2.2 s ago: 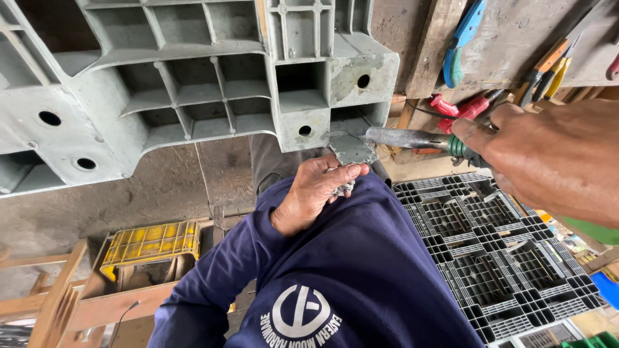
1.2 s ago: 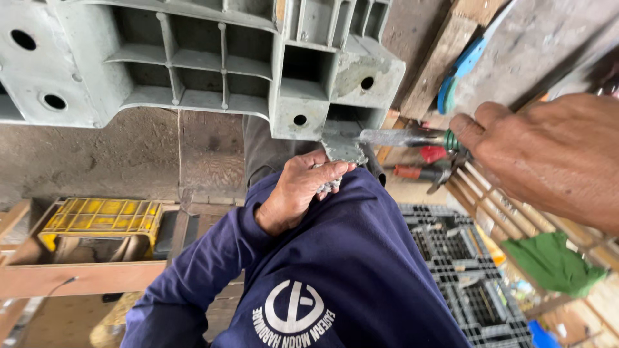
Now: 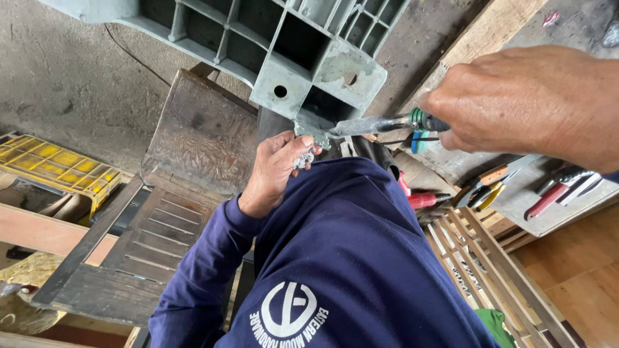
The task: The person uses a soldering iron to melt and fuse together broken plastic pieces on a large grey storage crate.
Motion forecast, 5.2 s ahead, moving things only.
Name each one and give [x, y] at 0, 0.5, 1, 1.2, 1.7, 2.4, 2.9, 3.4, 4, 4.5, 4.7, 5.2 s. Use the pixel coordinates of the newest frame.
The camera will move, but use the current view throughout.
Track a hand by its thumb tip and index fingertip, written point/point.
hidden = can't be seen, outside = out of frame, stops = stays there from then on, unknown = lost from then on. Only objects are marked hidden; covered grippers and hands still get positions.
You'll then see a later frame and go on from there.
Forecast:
soldering iron with green handle: [397, 123] [404, 123] [396, 131] [393, 137] [416, 177] [440, 155] [395, 165] [326, 157] [302, 137] [301, 137] [299, 136] [300, 132]
crumpled grey rag: [304, 159] [307, 160] [300, 160] [303, 157] [281, 174] [311, 80] [328, 114] [354, 100] [314, 128] [312, 124] stops
left hand: [307, 137]/[316, 146] [310, 138]/[317, 148] [304, 140]/[313, 147] [307, 137]/[314, 148] [284, 154]/[288, 157] [307, 104]/[333, 63] [318, 127]/[345, 116] [347, 113]/[369, 98] [315, 138]/[329, 138] [313, 133]/[326, 134] [311, 132]/[325, 135] [311, 132]/[320, 132]
right hand: [448, 146]/[461, 122] [464, 152]/[455, 119] [441, 161]/[436, 128] [441, 168]/[419, 125] [442, 218]/[437, 186] [383, 200]/[404, 173] [350, 177]/[381, 169] [292, 169]/[319, 162] [274, 151]/[301, 147] [275, 151]/[300, 144] [274, 151]/[299, 141] [275, 144]/[300, 138]

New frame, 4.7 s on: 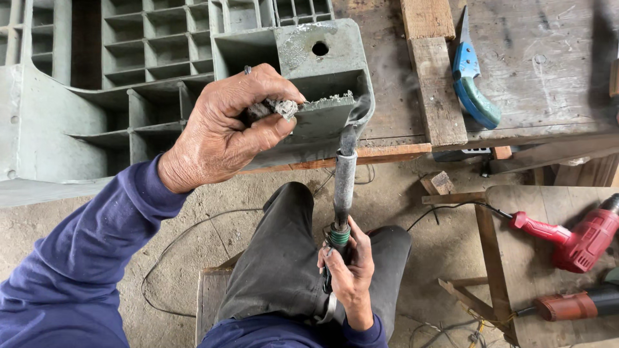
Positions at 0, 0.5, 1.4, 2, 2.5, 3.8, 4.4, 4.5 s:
soldering iron with green handle: [341, 212] [338, 207] [358, 231] [357, 220] [397, 222] [371, 227] [347, 210] [347, 211]
crumpled grey rag: [276, 109] [274, 109] [276, 99] [273, 110] hidden [312, 155] [246, 101] [296, 110]
left hand: [291, 125]/[300, 104] [291, 124]/[296, 110] [288, 123]/[298, 92] [289, 128]/[293, 109] [337, 161]/[316, 169] [307, 173]/[321, 153] [249, 116]/[259, 86] [275, 106]/[300, 90]
right hand: [328, 250]/[346, 217] [324, 241]/[343, 212] [360, 281]/[331, 241] [381, 255]/[333, 252] [388, 269]/[362, 234] [354, 261]/[366, 235] [344, 241]/[353, 216] [342, 239]/[351, 215]

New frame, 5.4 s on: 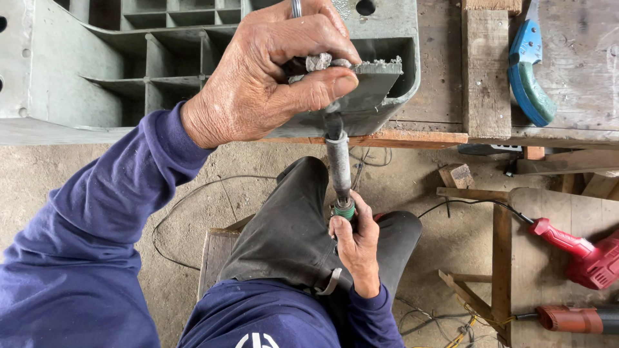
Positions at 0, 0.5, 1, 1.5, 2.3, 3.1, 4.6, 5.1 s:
soldering iron with green handle: [341, 188] [346, 188] [345, 190] [344, 191] [350, 193] [363, 192] [338, 191] [351, 191]
left hand: [348, 85]/[344, 73] [341, 88]/[340, 75] [343, 95]/[347, 82] [346, 87]/[351, 83] [347, 86]/[351, 85] [340, 90]/[343, 84] stops
right hand: [337, 216]/[347, 193] [341, 214]/[355, 192] [339, 214]/[350, 192] [337, 216]/[348, 193] [339, 218]/[354, 195] [350, 217]/[364, 194] [334, 215]/[344, 192] [343, 214]/[354, 192]

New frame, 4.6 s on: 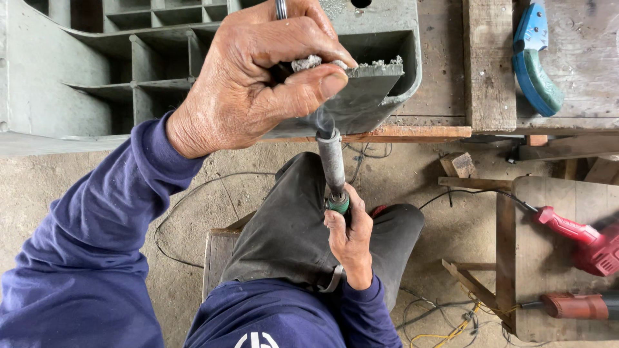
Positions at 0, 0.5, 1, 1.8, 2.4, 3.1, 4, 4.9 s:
soldering iron with green handle: [335, 184] [348, 183] [365, 184] [366, 186] [365, 189] [357, 188] [346, 186] [343, 187]
left hand: [333, 80]/[337, 73] [330, 82]/[334, 76] [332, 82]/[333, 73] [328, 84]/[334, 71] [330, 88]/[334, 75] [339, 94]/[336, 78] stops
right hand: [332, 209]/[341, 185] [341, 207]/[352, 184] [353, 212]/[366, 184] [355, 209]/[367, 186] [356, 214]/[363, 188] [353, 208]/[361, 184] [340, 208]/[346, 189] [343, 206]/[352, 185]

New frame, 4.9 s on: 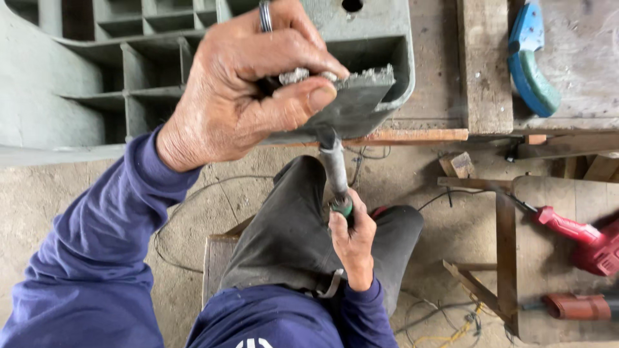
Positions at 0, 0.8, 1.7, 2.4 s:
soldering iron with green handle: [339, 189] [349, 186] [337, 187] [324, 194]
crumpled grey rag: [295, 75] [291, 75] [303, 77] [283, 84]
left hand: [327, 97]/[330, 84] [322, 91]/[327, 76] [331, 102]/[335, 85] [311, 105]/[318, 82]
right hand: [339, 208]/[347, 187] [344, 205]/[351, 184] [332, 212]/[340, 192] [317, 218]/[326, 194]

